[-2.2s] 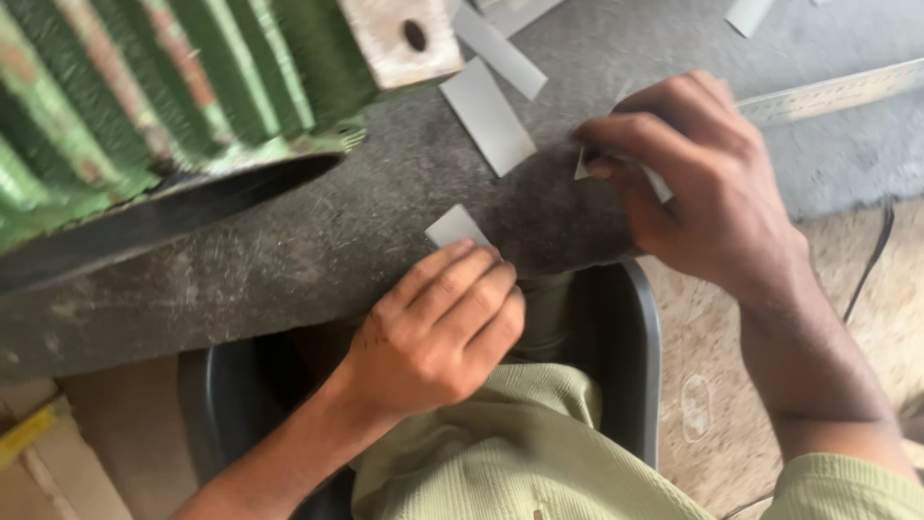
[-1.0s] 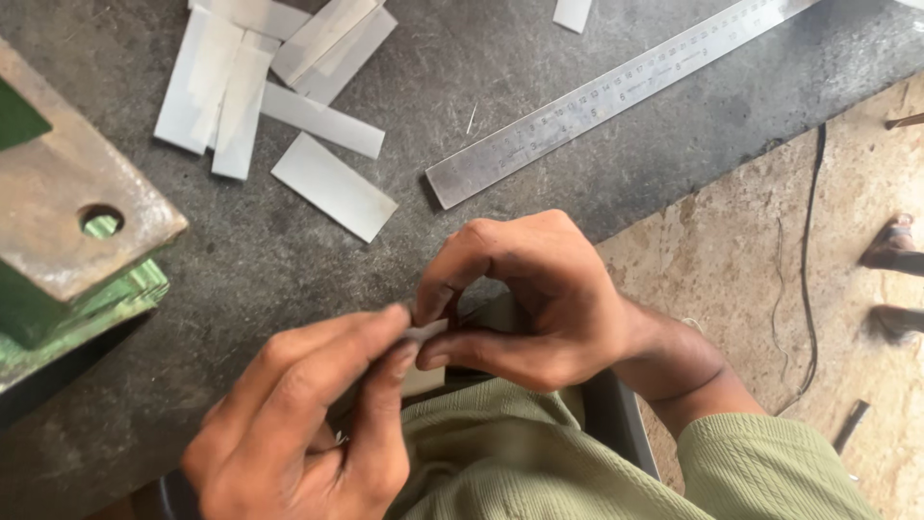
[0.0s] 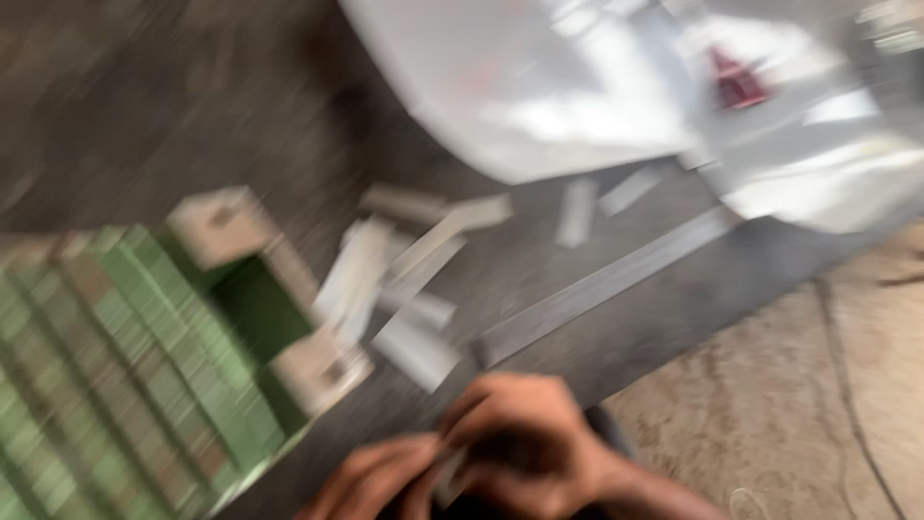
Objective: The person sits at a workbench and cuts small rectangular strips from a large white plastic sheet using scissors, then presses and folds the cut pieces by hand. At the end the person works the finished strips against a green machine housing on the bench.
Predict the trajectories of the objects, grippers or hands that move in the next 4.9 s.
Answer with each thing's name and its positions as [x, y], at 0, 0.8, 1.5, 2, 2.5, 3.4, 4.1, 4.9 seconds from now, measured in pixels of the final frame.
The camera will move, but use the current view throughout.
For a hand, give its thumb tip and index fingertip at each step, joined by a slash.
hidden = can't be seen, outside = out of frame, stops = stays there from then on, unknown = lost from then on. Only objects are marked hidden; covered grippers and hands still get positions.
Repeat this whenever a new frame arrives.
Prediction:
small white plastic strip: [450, 474] [467, 486] [466, 481] [472, 479] [474, 460] [473, 453] [445, 452] [430, 406]
steel ruler: [614, 282] [614, 282] [614, 282] [614, 282] [614, 282] [614, 282] [614, 282] [658, 261]
left hand: [436, 474]/[429, 450] [468, 473]/[449, 450] [459, 465]/[444, 453] [459, 468]/[445, 451] [456, 464]/[444, 453] [452, 456]/[439, 459] [437, 464]/[435, 457] [462, 450]/[457, 427]
right hand: [472, 463]/[463, 440] [483, 433]/[491, 432] [470, 445]/[492, 426] [483, 426]/[501, 419] [473, 426]/[492, 423] [477, 425]/[500, 419] [516, 362]/[512, 336] [517, 358]/[493, 323]

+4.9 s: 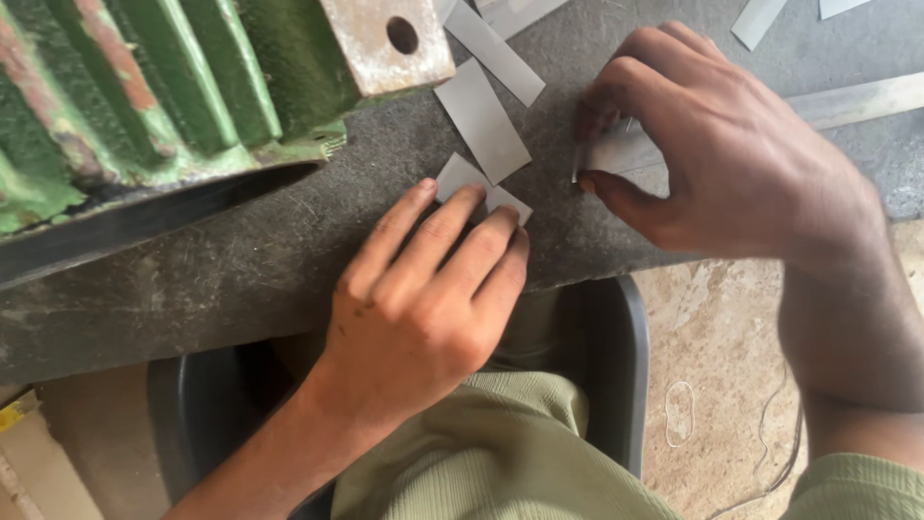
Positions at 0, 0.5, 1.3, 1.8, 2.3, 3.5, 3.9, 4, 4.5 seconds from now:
small white plastic strip: [481, 195] [502, 212] [509, 205] [507, 211] [649, 167] [378, 322] [325, 207] [318, 194] [351, 417]
steel ruler: [837, 107] [803, 135] [795, 115] [746, 128] hidden [604, 153] stops
green ribbed motor housing: [166, 101] [166, 101] [166, 101] [166, 101] [166, 101] [258, 129] [288, 132] [290, 152] [130, 209]
left hand: [507, 258]/[508, 230] [511, 280]/[540, 220] [523, 267]/[536, 228] [526, 267]/[532, 240] [522, 270]/[533, 258] [25, 213]/outside [111, 162]/[75, 140] [96, 173]/[54, 150] [287, 482]/[280, 435]
right hand: [598, 178]/[592, 115] [592, 187]/[573, 185] [572, 146]/[559, 142] [573, 184]/[556, 184] [600, 156]/[595, 141] [389, 345]/[413, 318] [329, 250]/[347, 190] [309, 225]/[335, 171] [347, 477]/[324, 400]

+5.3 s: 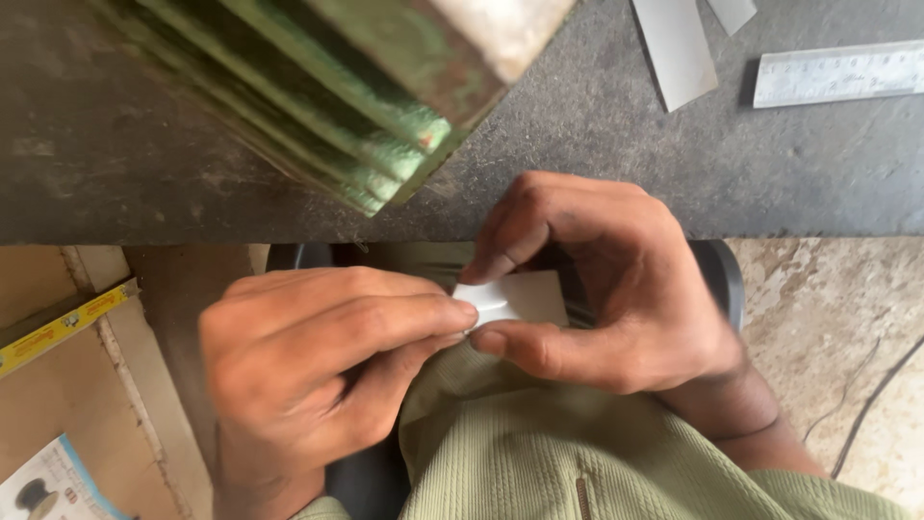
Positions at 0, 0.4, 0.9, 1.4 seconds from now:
small white plastic strip: [513, 303] [505, 227] [495, 135] [480, 142]
left hand: [461, 323]/[458, 305] [432, 368]/[415, 281] [242, 345]/[208, 258] [206, 305]/[166, 225]
right hand: [489, 345]/[503, 295] [468, 173]/[502, 133] [399, 105]/[451, 66] [419, 112]/[450, 72]

